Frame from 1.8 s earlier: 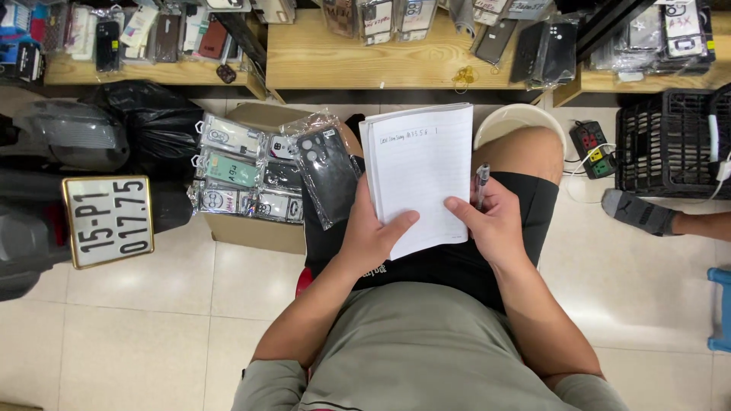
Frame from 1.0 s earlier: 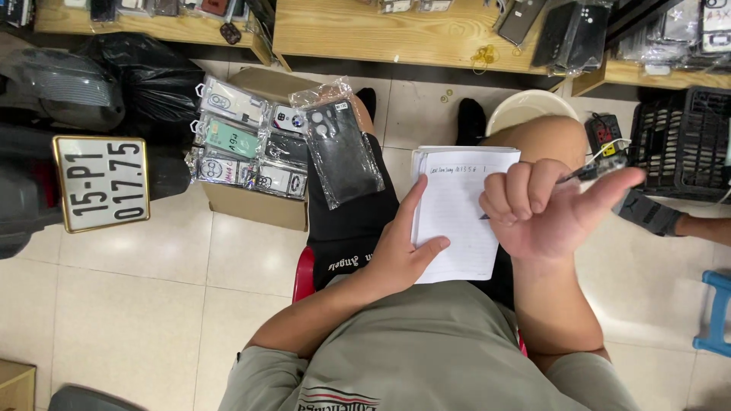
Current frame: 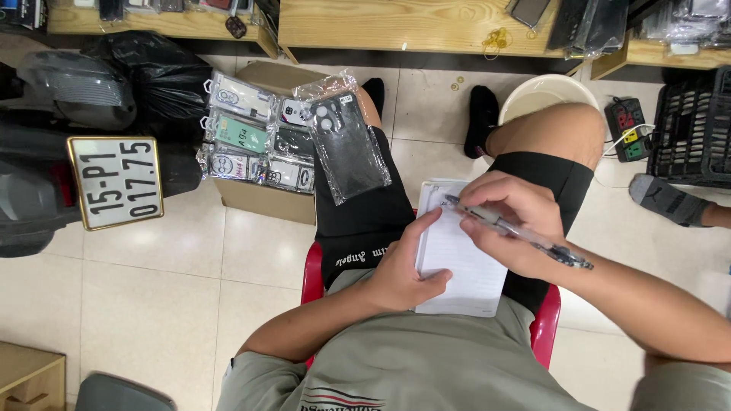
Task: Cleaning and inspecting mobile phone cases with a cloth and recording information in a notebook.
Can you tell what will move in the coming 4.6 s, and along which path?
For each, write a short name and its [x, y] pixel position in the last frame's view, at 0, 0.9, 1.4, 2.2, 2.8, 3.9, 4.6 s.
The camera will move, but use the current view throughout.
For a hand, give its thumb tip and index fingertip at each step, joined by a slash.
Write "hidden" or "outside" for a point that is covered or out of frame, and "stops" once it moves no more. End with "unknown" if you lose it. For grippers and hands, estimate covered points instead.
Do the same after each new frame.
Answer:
clear ballpoint pen: [516, 232] [522, 256] [516, 263] [508, 270] [509, 270] [519, 265] [520, 265]
left hand: [444, 277]/[433, 208] [455, 277]/[448, 217] [441, 259]/[440, 218] stops
right hand: [461, 218]/[467, 205] [468, 218]/[475, 227] [469, 224]/[471, 233] [465, 227]/[468, 234] [467, 226]/[469, 238] [472, 223]/[474, 236] [478, 221]/[479, 237]

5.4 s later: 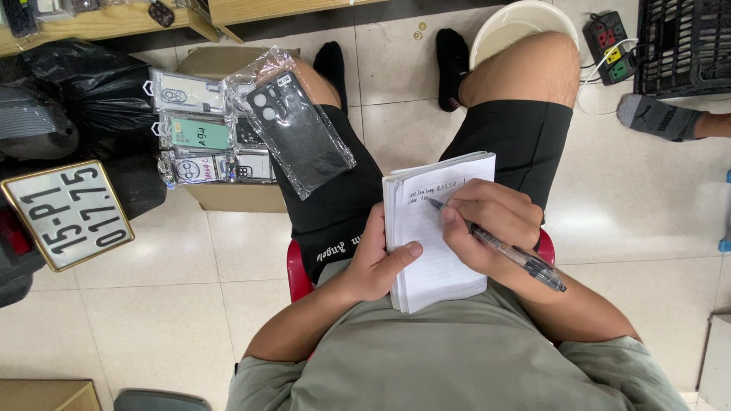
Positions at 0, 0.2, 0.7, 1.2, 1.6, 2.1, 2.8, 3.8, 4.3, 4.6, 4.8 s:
clear ballpoint pen: [498, 244] [501, 241] [504, 240] [503, 241] [508, 238] [513, 237] [511, 236] [522, 240] [532, 241] [526, 239] [525, 239]
right hand: [445, 201]/[451, 221] [450, 200]/[455, 219] [453, 197]/[457, 214] [451, 197]/[458, 217] [456, 193]/[462, 215] [462, 193]/[467, 213] [460, 193]/[468, 212] [473, 192]/[479, 215] [480, 193]/[485, 216] stops

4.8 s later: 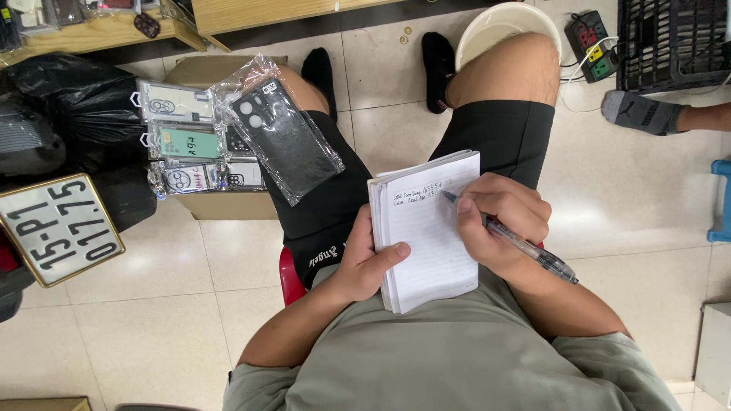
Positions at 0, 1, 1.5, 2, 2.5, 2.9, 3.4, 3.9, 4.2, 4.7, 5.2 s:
white lined notebook: [424, 232] [424, 233] [423, 234] [413, 207] [446, 112] [438, 102] [425, 106] [432, 122] [430, 118] [418, 115] [407, 94]
clear ballpoint pen: [511, 236] [515, 232] [515, 231] [518, 196] [512, 148] [501, 129] [484, 126] [481, 127] [477, 120] [476, 117] [472, 107]
black phone case in labeled plastic sleeve: [281, 132] [281, 132] [281, 132] [281, 132] [281, 132] [287, 126] [185, 116] [251, 116] [251, 111] [244, 101] [244, 101]
left hand: [403, 245]/[395, 201] [404, 245]/[396, 202] [404, 244]/[396, 202] [393, 216]/[380, 178] [317, 162]/[293, 131] [293, 156]/[272, 135] [202, 138]/[175, 130] [259, 118]/[242, 123] [273, 122]/[253, 118] [263, 91]/[263, 72] [138, 192]/[219, 223]
right hand: [463, 191]/[471, 214] [466, 188]/[474, 211] [464, 186]/[472, 211] [506, 168]/[504, 135] [465, 136]/[464, 100] [458, 117]/[453, 93] [444, 120]/[441, 93] [448, 127]/[446, 114] [446, 122]/[446, 110] [437, 116]/[434, 107] [425, 98]/[423, 88]

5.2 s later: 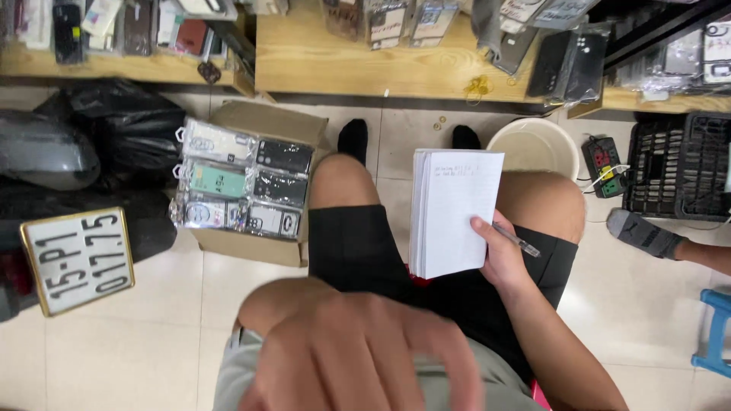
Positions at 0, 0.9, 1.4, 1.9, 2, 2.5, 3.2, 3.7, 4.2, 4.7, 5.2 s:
white lined notebook: [455, 211] [468, 233] [460, 222] [428, 107] [420, 101] [400, 57] [417, 60] [431, 64] stops
clear ballpoint pen: [514, 240] [526, 256] [518, 247] [457, 119] [450, 112] [428, 72] [422, 73] [426, 62] stops
translucent gray phone case in plastic sleeve: [513, 50] [513, 50] [513, 50] [513, 50] [513, 50] [513, 50] [513, 50] [513, 50] [507, 51] [515, 54] [511, 77]
left hand: outside outside outside [380, 76]/[369, 80] [396, 94]/[380, 74] [479, 166]/[484, 148] [485, 172]/[487, 159] [487, 172]/[487, 163] [485, 170]/[484, 164] [483, 178]/[481, 171] [459, 142]/[450, 134]
right hand: [470, 218]/[468, 206] [467, 220]/[465, 204] [466, 216]/[461, 200] [426, 115]/[434, 114] [422, 111]/[429, 112] [405, 81]/[409, 83] [423, 88]/[425, 78] [475, 62]/[482, 67] [486, 62]/[524, 55] [511, 54]/[527, 56] [516, 79]/[522, 79]

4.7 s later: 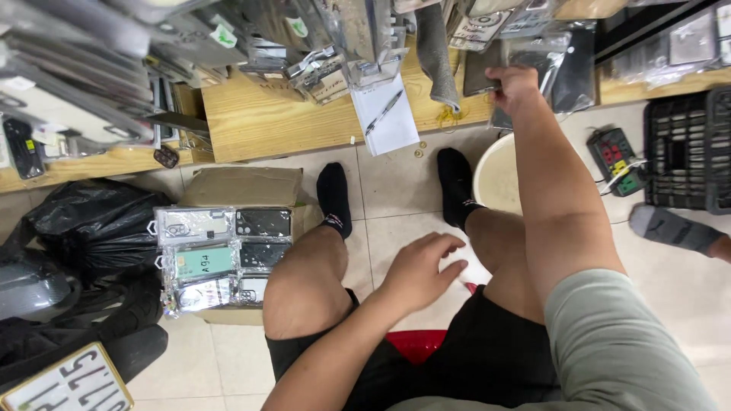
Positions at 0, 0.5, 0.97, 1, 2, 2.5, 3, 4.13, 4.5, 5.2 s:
translucent gray phone case in plastic sleeve: [489, 69] [484, 111] [400, 197] [398, 197] [350, 205] [365, 186] [355, 185] [339, 207] [345, 203] [382, 251]
gray cleaning cloth: [435, 55] [435, 55] [435, 55] [435, 55] [435, 55] [435, 55] [435, 55] [478, 118] [446, 160] [457, 232]
black phone case in plastic sleeve: [537, 74] [537, 74] [537, 74] [537, 74] [537, 74] [501, 101] [492, 79] [496, 112] [499, 137] [499, 137]
left hand: [464, 262]/[462, 247] [430, 216]/[421, 202] [377, 177]/[385, 169] [372, 177]/[381, 170] [327, 189]/[338, 177] [334, 184]/[342, 175] [326, 183]/[334, 174] [318, 181]/[327, 178] [321, 187]/[272, 159] [345, 183]/[364, 181]
right hand: [484, 70]/[504, 65] [491, 108]/[499, 104] [431, 207]/[433, 189] [431, 204]/[433, 187] [534, 124]/[527, 116] [506, 129]/[503, 134] [498, 114]/[496, 129] [517, 86]/[530, 85] [480, 135]/[478, 124] [421, 174]/[416, 173]

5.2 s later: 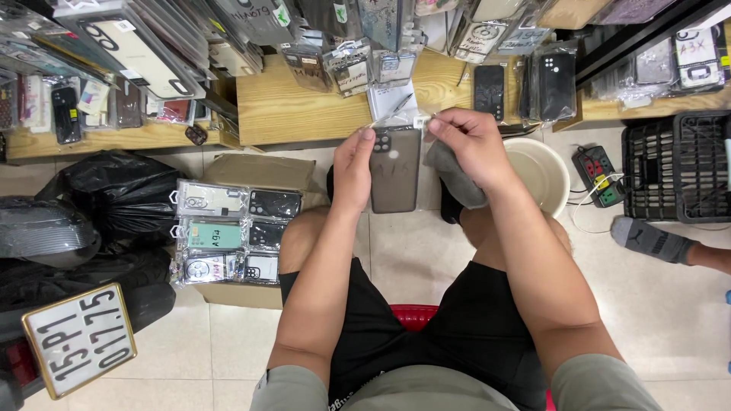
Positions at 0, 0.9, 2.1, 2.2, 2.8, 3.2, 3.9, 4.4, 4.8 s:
translucent gray phone case in plastic sleeve: [396, 166] [376, 185] [394, 133] [391, 130] [397, 139] [408, 151] [369, 119] [395, 140] [362, 123]
gray cleaning cloth: [455, 171] [455, 162] [432, 188] [432, 188] [459, 149] [458, 155] [479, 97] [382, 136] [361, 183]
left hand: [368, 127]/[382, 130] [351, 124]/[354, 129] [341, 118]/[352, 125] [351, 125]/[362, 127] [373, 154]/[383, 133] [381, 161]/[391, 146] [364, 149]/[362, 116] [361, 154]/[387, 122] [328, 135]/[356, 114]
right hand: [429, 123]/[425, 122] [458, 100]/[447, 103] [407, 141]/[404, 134] [408, 139]/[406, 132] [458, 110]/[447, 99] [443, 141]/[438, 116] [467, 111]/[482, 91] [382, 173]/[380, 115] [373, 224]/[347, 175]

